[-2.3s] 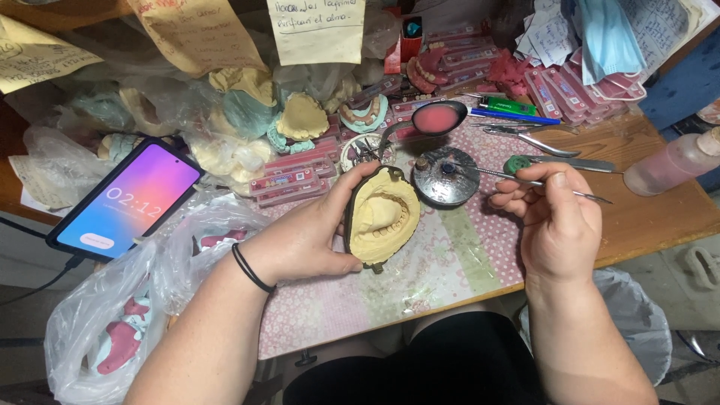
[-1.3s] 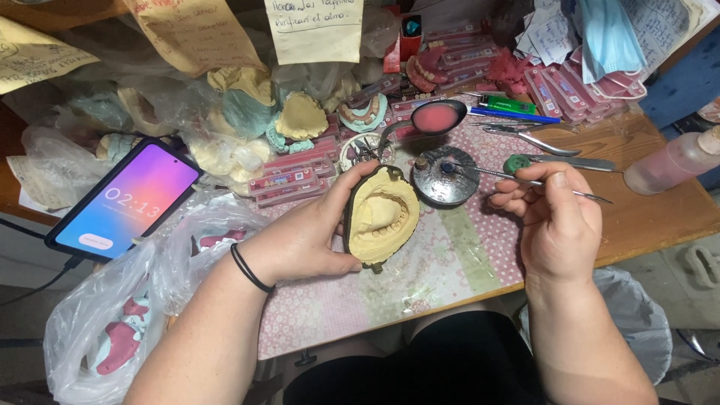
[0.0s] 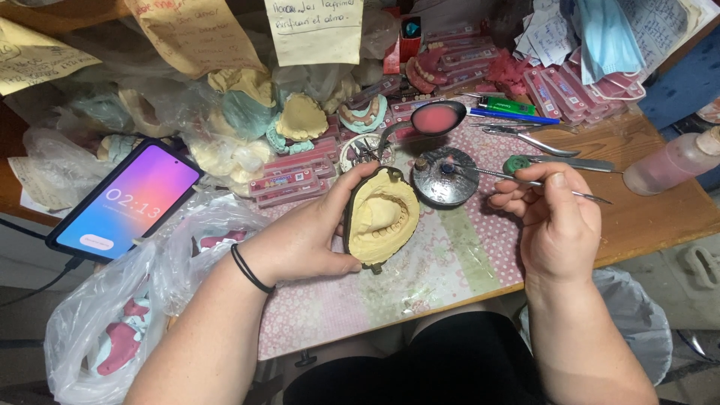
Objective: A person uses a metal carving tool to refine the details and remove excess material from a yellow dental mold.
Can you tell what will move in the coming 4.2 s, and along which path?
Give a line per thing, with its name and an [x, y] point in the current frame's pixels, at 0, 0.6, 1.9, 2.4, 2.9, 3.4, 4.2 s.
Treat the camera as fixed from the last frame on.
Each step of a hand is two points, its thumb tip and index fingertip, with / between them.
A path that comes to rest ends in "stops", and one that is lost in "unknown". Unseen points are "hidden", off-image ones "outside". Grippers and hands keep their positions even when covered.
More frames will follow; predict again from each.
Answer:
thin metal carving tool: [532, 182] [531, 182] [532, 182] [532, 182] [532, 182] [532, 183] [474, 254]
right hand: [552, 173]/[523, 174] [553, 172]/[523, 174] [551, 173]/[523, 173] [553, 172]/[523, 173] [553, 172]/[523, 173] [553, 173]/[523, 174] [495, 257]/[471, 250]

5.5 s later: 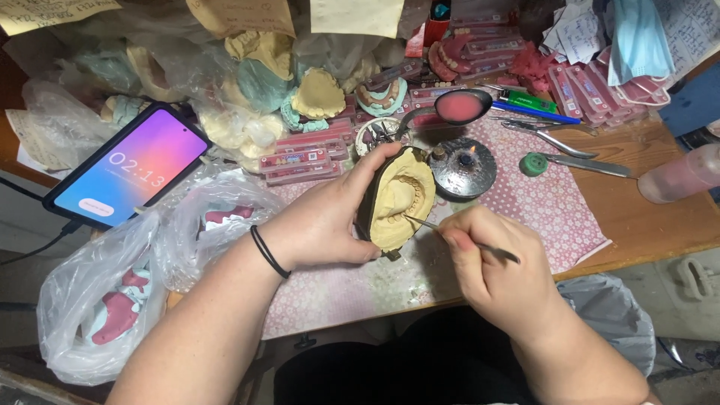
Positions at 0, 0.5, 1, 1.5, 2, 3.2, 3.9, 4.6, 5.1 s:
thin metal carving tool: [462, 239] [460, 226] [464, 234] [461, 213] [469, 211] [493, 242] [472, 233] [549, 194] [547, 188]
left hand: [376, 255]/[401, 144] [377, 254]/[403, 146] [378, 253]/[400, 142] [376, 253]/[396, 141] [377, 254]/[398, 142] [367, 254]/[406, 152] [362, 254]/[413, 161] [368, 258]/[403, 154] [375, 255]/[393, 153]
right hand: [457, 233]/[451, 239] [449, 213]/[439, 232] [456, 231]/[434, 233] [449, 208]/[438, 211] [454, 199]/[448, 215] [492, 241]/[463, 238] [479, 230]/[458, 229] [567, 183]/[540, 187] [576, 182]/[536, 177]

